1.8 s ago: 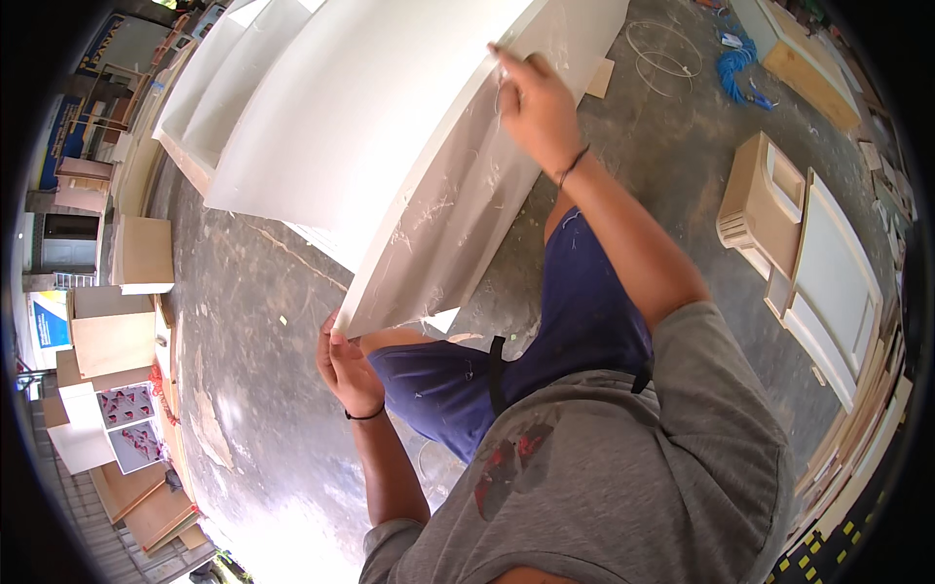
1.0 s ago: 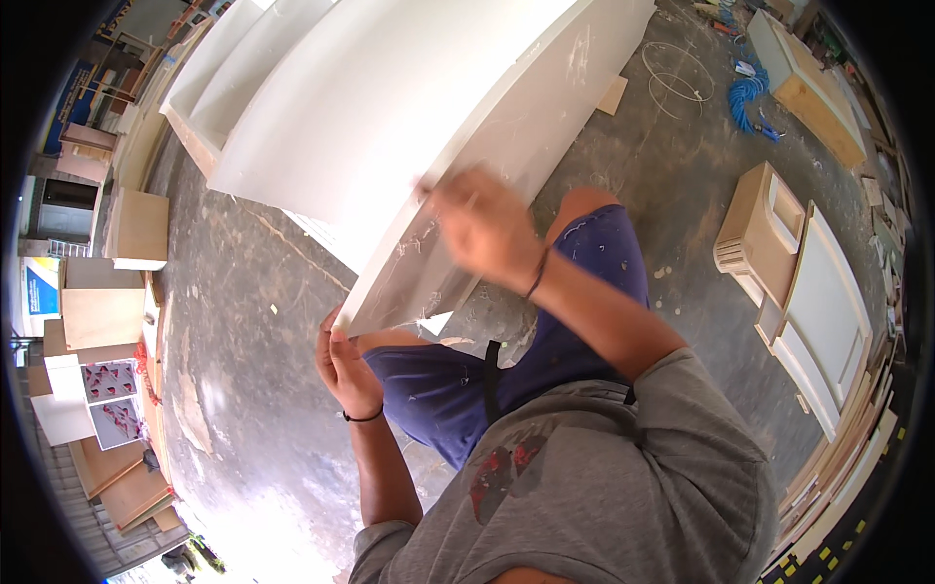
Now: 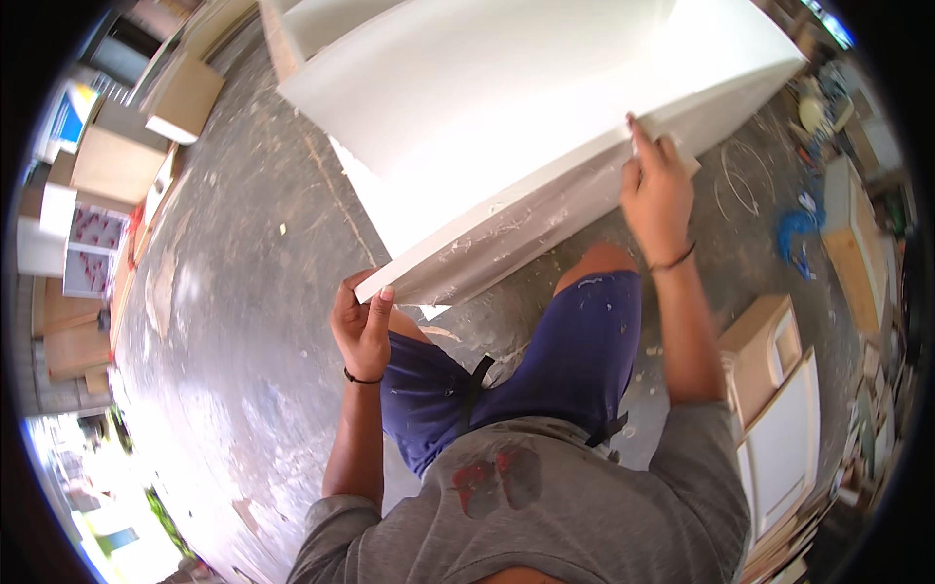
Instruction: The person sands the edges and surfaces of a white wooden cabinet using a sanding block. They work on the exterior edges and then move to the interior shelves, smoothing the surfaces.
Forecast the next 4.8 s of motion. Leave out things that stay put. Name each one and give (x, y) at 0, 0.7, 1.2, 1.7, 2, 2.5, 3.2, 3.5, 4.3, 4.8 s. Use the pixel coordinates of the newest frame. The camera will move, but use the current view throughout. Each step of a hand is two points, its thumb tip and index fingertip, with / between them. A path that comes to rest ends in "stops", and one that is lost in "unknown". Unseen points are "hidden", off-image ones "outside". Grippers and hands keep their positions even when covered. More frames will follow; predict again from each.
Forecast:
small metal scraper blade: (633, 131) (677, 125) (381, 267) (594, 174) (326, 308) (597, 166) (558, 177) (328, 322) (522, 196) (516, 209)
left hand: (386, 287)/(379, 272) (423, 301)/(412, 284) (426, 301)/(433, 270) (448, 291)/(452, 286) (438, 289)/(443, 283) (443, 289)/(449, 281) (444, 289)/(448, 272) (436, 281)/(438, 276) (440, 290)/(447, 272) (435, 292)/(445, 273)
right hand: (639, 162)/(627, 120) (678, 147)/(671, 110) (401, 300)/(373, 267) (598, 198)/(593, 162) (359, 326)/(340, 300) (599, 186)/(596, 150) (556, 206)/(557, 162) (349, 339)/(320, 314) (529, 220)/(525, 179) (508, 238)/(508, 196)

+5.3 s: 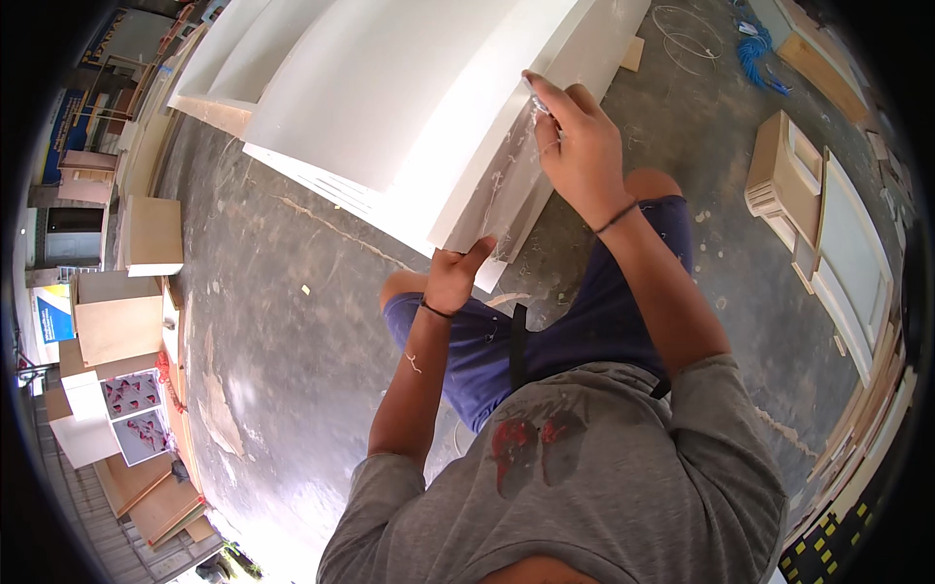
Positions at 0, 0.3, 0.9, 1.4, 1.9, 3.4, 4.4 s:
small metal scraper blade: (535, 96) (401, 333) (468, 177) (488, 130) (492, 134) (522, 101) (414, 306)
left hand: (491, 242)/(491, 223) (493, 243)/(490, 224) (484, 247)/(484, 230) (490, 238)/(492, 248) (491, 239)/(493, 221) (494, 243)/(492, 231) (495, 255)/(487, 236)
right hand: (543, 135)/(520, 90) (435, 315)/(399, 304) (497, 215)/(461, 174) (506, 188)/(477, 146) (510, 185)/(479, 140) (540, 138)/(519, 95) (434, 312)/(396, 299)

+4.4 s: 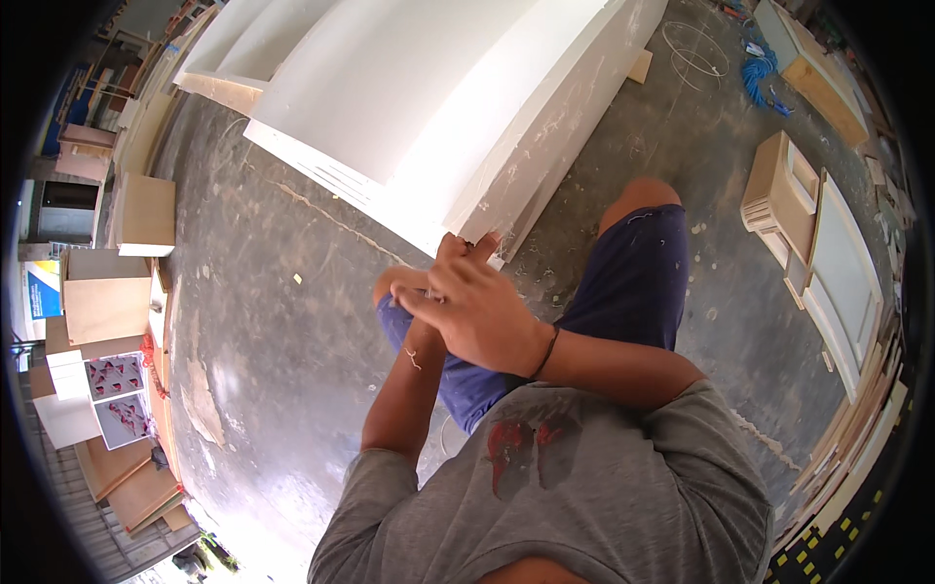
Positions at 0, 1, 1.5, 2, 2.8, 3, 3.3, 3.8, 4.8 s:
small metal scraper blade: (413, 296) (474, 179) (541, 113) (511, 137) (444, 229) (478, 202) (444, 248) (494, 184) (431, 274)
left hand: (492, 252)/(485, 233) (487, 238)/(491, 232) (486, 240)/(486, 236) (440, 246)/(459, 200) (452, 235)/(467, 211) (442, 229)/(467, 207) (437, 227)/(466, 206) (441, 230)/(463, 198) (447, 255)/(462, 214)
right hand: (433, 304)/(396, 289) (494, 223)/(465, 184) (544, 140)/(531, 95) (523, 167)/(503, 128) (472, 244)/(441, 217) (493, 221)/(472, 191) (474, 253)/(448, 224) (492, 221)/(475, 183) (456, 274)/(425, 256)

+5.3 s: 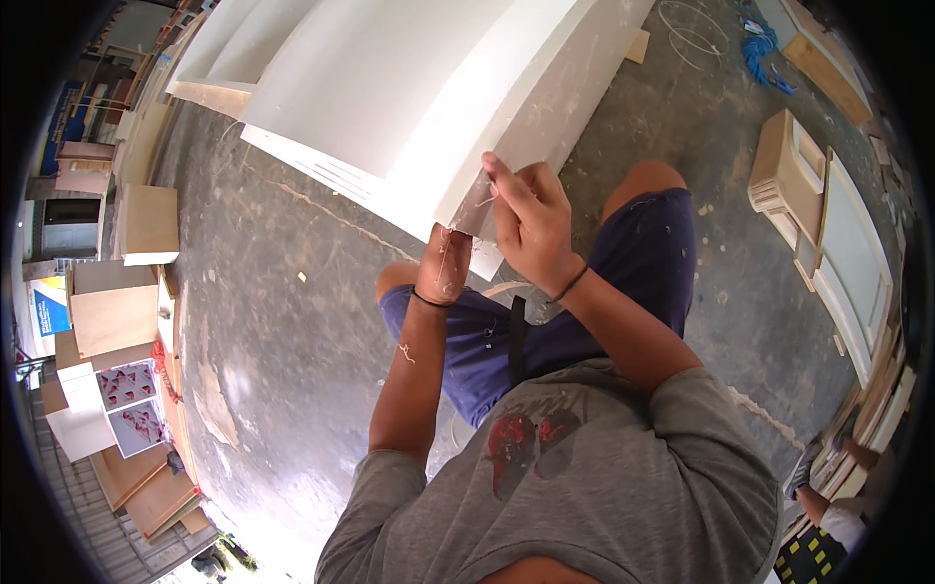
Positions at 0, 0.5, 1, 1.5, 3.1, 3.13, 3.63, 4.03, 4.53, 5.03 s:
small metal scraper blade: (491, 178) (472, 186) (458, 216) (473, 187) (478, 133) (443, 194) (586, 3) (471, 135) (440, 277) (402, 306)
left hand: (443, 218)/(464, 185) (442, 222)/(470, 192) (436, 228)/(462, 195) (442, 222)/(463, 190) (446, 232)/(461, 199) (446, 235)/(462, 205) (447, 227)/(463, 194) (447, 228)/(462, 199) (456, 229)/(474, 192) (460, 218)/(479, 192)
right hand: (504, 193)/(485, 161) (490, 200)/(461, 170) (481, 225)/(450, 198) (489, 204)/(469, 170) (520, 161)/(471, 128) (505, 192)/(451, 165) (605, 29)/outside (516, 160)/(474, 122) (478, 250)/(436, 227) (453, 299)/(407, 281)

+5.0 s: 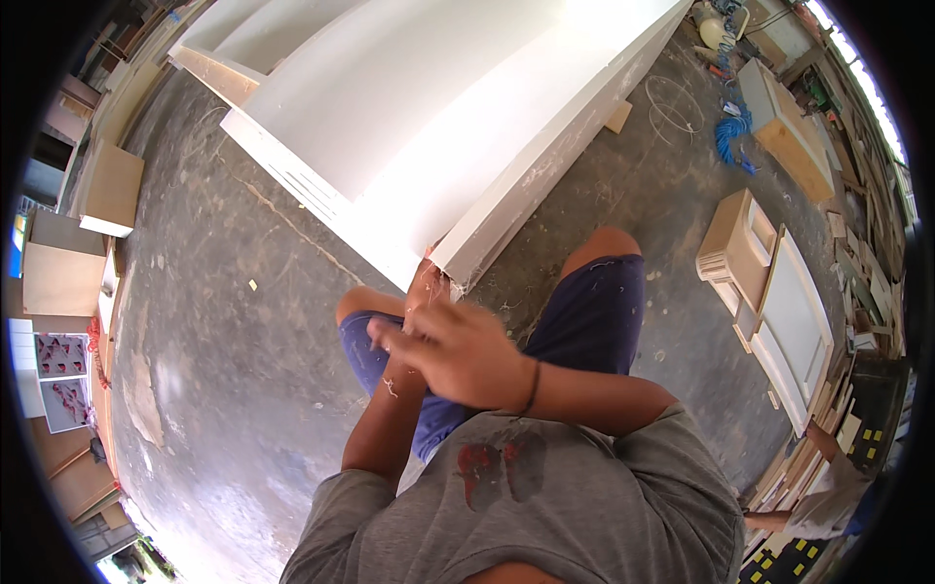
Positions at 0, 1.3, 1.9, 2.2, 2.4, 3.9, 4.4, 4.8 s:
small metal scraper blade: (378, 337) (628, 263) (668, 250) (634, 83) (627, 51) (658, 367) (668, 312) (591, 10)
left hand: (430, 258)/(449, 235) (556, 125)/(534, 114) (557, 121)/(540, 111) (482, 192)/(475, 180) (489, 189)/(482, 177) (527, 114)/(533, 95) (490, 197)/(504, 152) (461, 240)/(452, 209)
right hand: (426, 336)/(388, 314) (622, 285)/(624, 248) (656, 265)/(658, 242) (639, 104)/(635, 79) (634, 68)/(627, 44) (645, 383)/(659, 358) (660, 319)/(670, 295) (594, 31)/(593, 14)

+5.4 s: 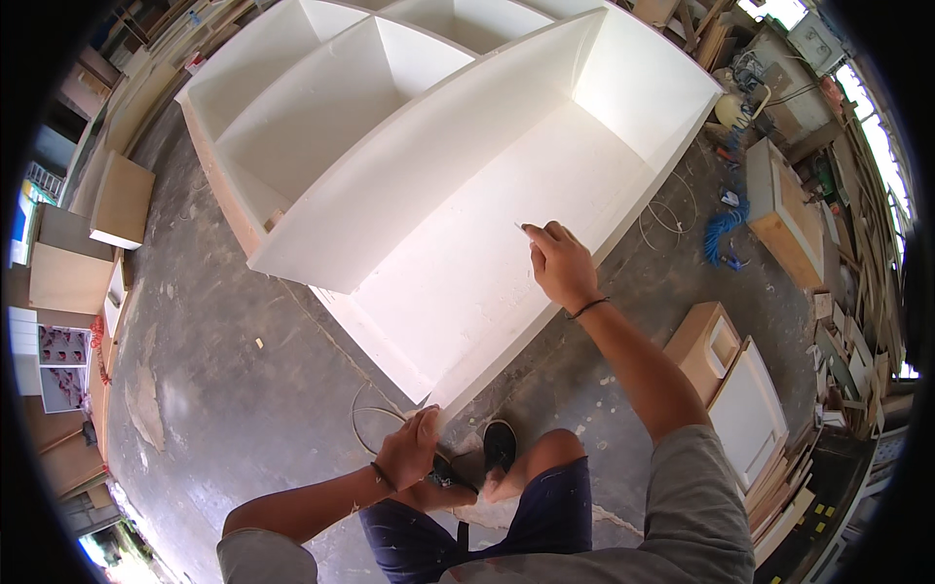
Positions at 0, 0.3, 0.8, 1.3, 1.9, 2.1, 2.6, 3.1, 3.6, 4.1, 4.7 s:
small metal scraper blade: (523, 229) (520, 243) (516, 253) (639, 154) (634, 170) (599, 132) (510, 56) (492, 59) (568, 32) (548, 42) (557, 35)
left hand: (435, 438)/(435, 410) (425, 439)/(422, 415) (425, 454)/(418, 430) (602, 264)/(588, 260) (406, 105)/(405, 133) (405, 110)/(403, 131) (415, 113)/(412, 132) stops
right hand: (537, 246)/(528, 229) (529, 255)/(521, 239) (528, 262)/(519, 251) (643, 165)/(638, 153) (641, 178)/(636, 167) (603, 139)/(597, 130) (525, 56)/(513, 52) (501, 59)/(490, 57) (578, 35)/(569, 32) (555, 45)/(544, 43) (572, 35)/(562, 34)

